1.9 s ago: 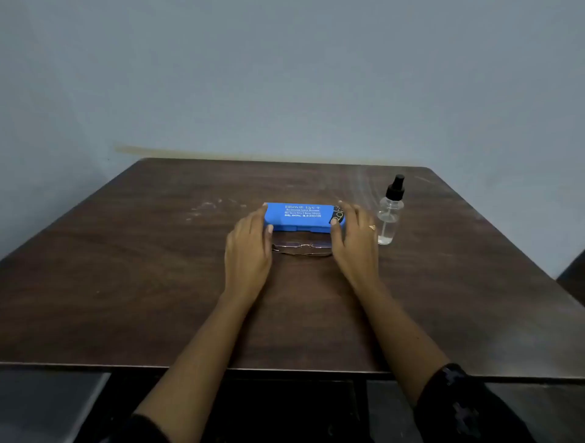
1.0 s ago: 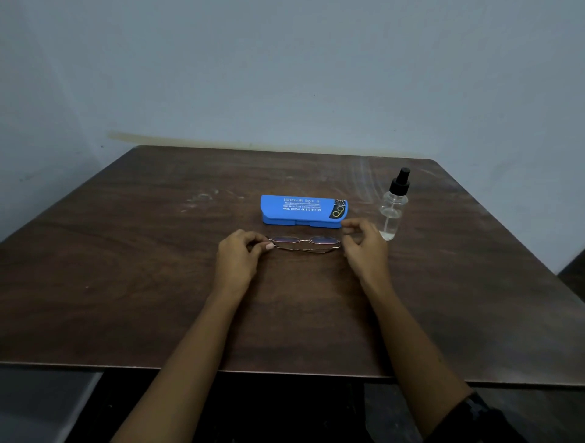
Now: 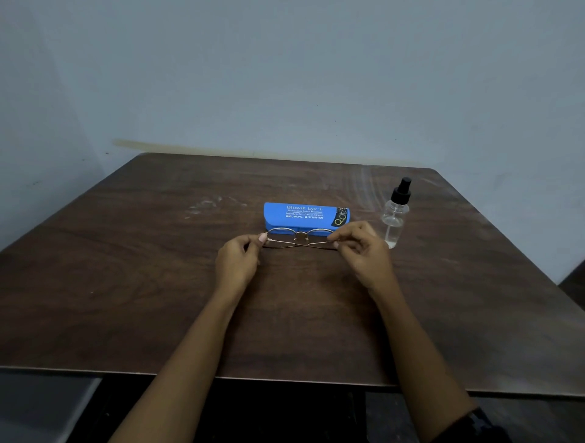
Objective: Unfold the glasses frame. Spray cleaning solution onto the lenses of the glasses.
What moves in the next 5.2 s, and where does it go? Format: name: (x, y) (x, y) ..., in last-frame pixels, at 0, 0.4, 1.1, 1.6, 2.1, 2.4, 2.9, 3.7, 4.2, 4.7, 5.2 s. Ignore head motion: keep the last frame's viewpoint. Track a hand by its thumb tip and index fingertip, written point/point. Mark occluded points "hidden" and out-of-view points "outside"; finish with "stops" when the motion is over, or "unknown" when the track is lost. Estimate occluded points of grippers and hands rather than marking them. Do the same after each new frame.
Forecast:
metal-framed eyeglasses: (301, 237) (305, 239) (308, 246) (308, 250) (307, 248) (305, 245) (308, 246) (308, 244) (311, 236) stops
left hand: (262, 230)/(266, 242) (268, 232)/(267, 244) (275, 243)/(280, 234) (274, 243)/(277, 230) (268, 239)/(272, 230) (266, 236)/(271, 227) (266, 239)/(269, 230) (269, 241)/(272, 234) (269, 232)/(273, 227) stops
right hand: (337, 244)/(329, 237) (339, 241)/(336, 238) (341, 245)/(338, 238) (338, 249)/(338, 244) (340, 248)/(337, 245) (334, 246)/(332, 241) (341, 240)/(339, 240) (349, 236)/(348, 235) (355, 236)/(351, 221) (377, 209)/(422, 188) (381, 215)/(418, 183)

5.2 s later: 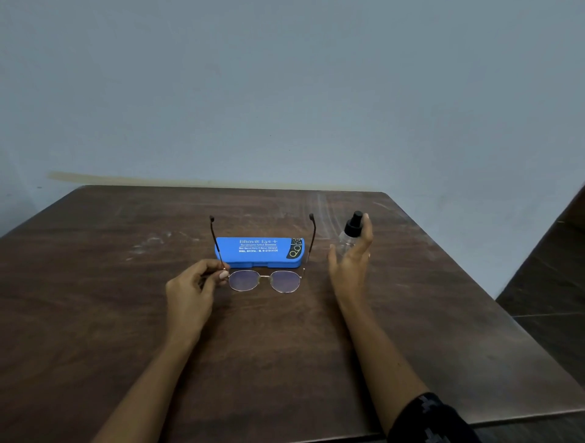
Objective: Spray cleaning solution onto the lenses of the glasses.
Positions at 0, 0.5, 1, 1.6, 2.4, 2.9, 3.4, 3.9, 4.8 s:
metal-framed eyeglasses: (265, 277) (261, 269) (239, 259) (234, 260) (242, 260) (241, 258) (240, 258) (242, 260) (206, 228)
clear spray bottle with black nozzle: (347, 242) (340, 265) (257, 294) (250, 294) (286, 290) (288, 289) (288, 289) (289, 290) (227, 282)
left hand: (220, 272)/(225, 266) (217, 269)/(220, 261) (202, 262)/(205, 255) (199, 262)/(203, 255) (196, 262)/(199, 255) (193, 260)/(197, 254) (192, 260)/(197, 254) (198, 260)/(199, 252) (184, 263)/(185, 260)
right hand: (334, 245)/(365, 214) (323, 248)/(357, 218) (240, 293)/(229, 250) (234, 288)/(227, 253) (270, 281)/(269, 245) (271, 282)/(271, 248) (272, 280)/(272, 244) (273, 281)/(271, 239) (209, 276)/(208, 233)

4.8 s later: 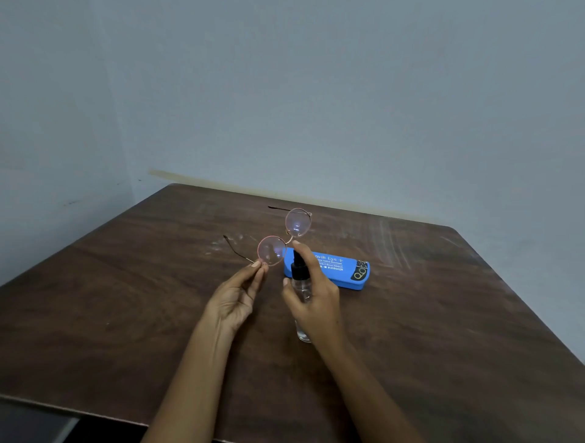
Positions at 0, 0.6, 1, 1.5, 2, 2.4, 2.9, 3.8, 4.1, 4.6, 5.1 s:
metal-framed eyeglasses: (285, 237) (294, 245) (295, 246) (295, 246) (301, 252) (302, 253) (302, 256) (308, 261) (322, 273) (323, 275) (325, 279)
clear spray bottle with black nozzle: (303, 291) (309, 296) (311, 297) (317, 295) (344, 289) (345, 288) (345, 290) (383, 275) (407, 278) (409, 282) (413, 280)
left hand: (260, 266)/(264, 263) (264, 267)/(269, 265) (265, 269)/(270, 266) (264, 268)/(269, 266) (266, 273)/(272, 270) (266, 272)/(273, 271) (266, 273)/(273, 271) (273, 277)/(280, 276) (284, 282)/(294, 282) stops
right hand: (285, 282)/(292, 242) (294, 288)/(294, 252) (296, 289)/(298, 250) (303, 286)/(308, 244) (332, 277)/(341, 244) (333, 278)/(342, 241) (334, 281)/(345, 242) (374, 273)/(401, 230) (397, 276)/(424, 239) (394, 278)/(435, 242) (376, 255)/(367, 246)

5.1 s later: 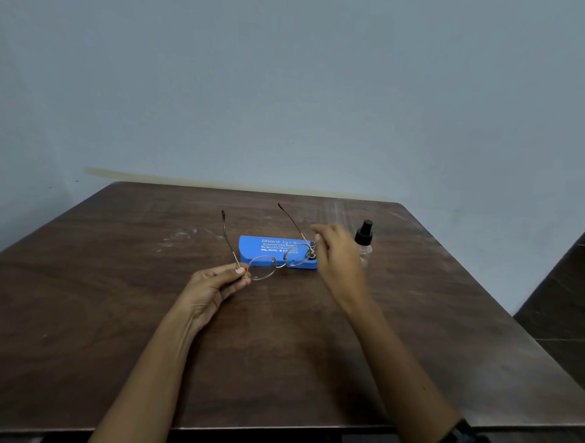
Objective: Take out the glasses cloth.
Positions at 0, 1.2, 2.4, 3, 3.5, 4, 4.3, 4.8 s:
metal-framed eyeglasses: (279, 261) (276, 279) (275, 267) stops
blue glasses case: (281, 252) (281, 252) (281, 252) (281, 252) (281, 252) (278, 249) (272, 243) (270, 239)
left hand: (242, 272)/(250, 270) (239, 274)/(239, 265) (237, 275)/(240, 262) (236, 272)/(240, 260) (231, 257)/(227, 239) (244, 253)/(238, 231) (242, 246)/(232, 225) (249, 250)/(236, 217)
right hand: (323, 233)/(315, 225) (314, 274)/(313, 269) (312, 281)/(311, 273) (315, 281)/(312, 274) (323, 266)/(313, 242) (316, 254)/(309, 233) (310, 248)/(306, 229) (287, 239)/(286, 227)

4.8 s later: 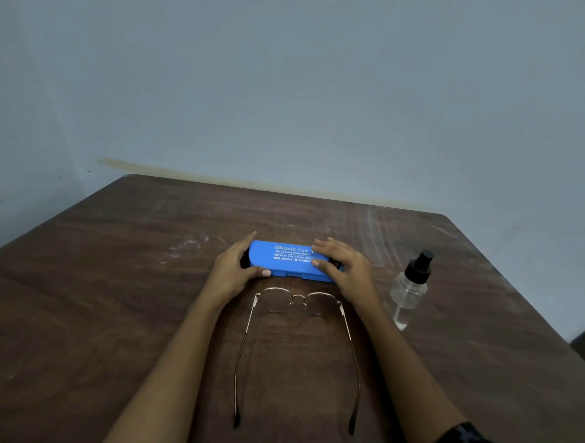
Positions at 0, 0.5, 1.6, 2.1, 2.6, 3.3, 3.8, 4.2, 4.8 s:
left hand: (268, 271)/(254, 230) (268, 258)/(251, 229) (269, 257)/(253, 233) (267, 267)/(254, 231) (264, 271)/(254, 236) (267, 274)/(255, 238) stops
right hand: (313, 262)/(313, 247) (299, 264)/(294, 246) (303, 261)/(302, 248) (298, 258)/(295, 243) (325, 237)/(329, 232) (337, 227)/(339, 233) (334, 259)/(334, 255) (331, 260)/(332, 259) (335, 252)/(336, 256)

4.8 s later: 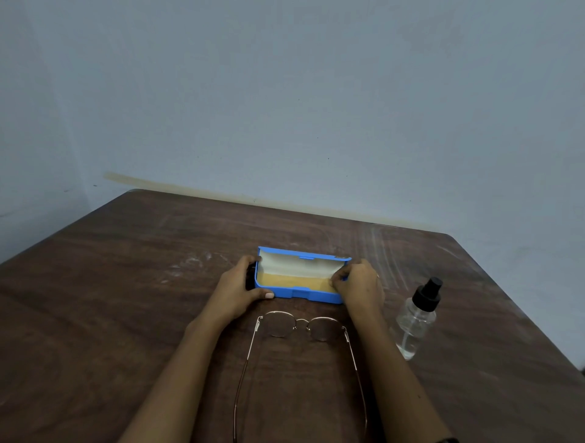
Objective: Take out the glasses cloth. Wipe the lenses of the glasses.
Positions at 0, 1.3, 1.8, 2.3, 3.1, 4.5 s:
blue glasses case: (301, 277) (301, 282) (304, 288) stops
yellow cleaning cloth: (298, 283) (303, 278) (316, 266) (301, 264) (303, 268) (313, 282)
left hand: (272, 292)/(259, 255) (275, 278)/(259, 256) (305, 276)/(307, 255) (287, 249)/(290, 245) (285, 251)/(291, 244) (299, 260)/(298, 251)
right hand: (340, 271)/(340, 275) (334, 257)/(326, 254) (330, 251)/(323, 247) (324, 253)/(322, 245) (315, 260)/(307, 261) (315, 260)/(311, 255)

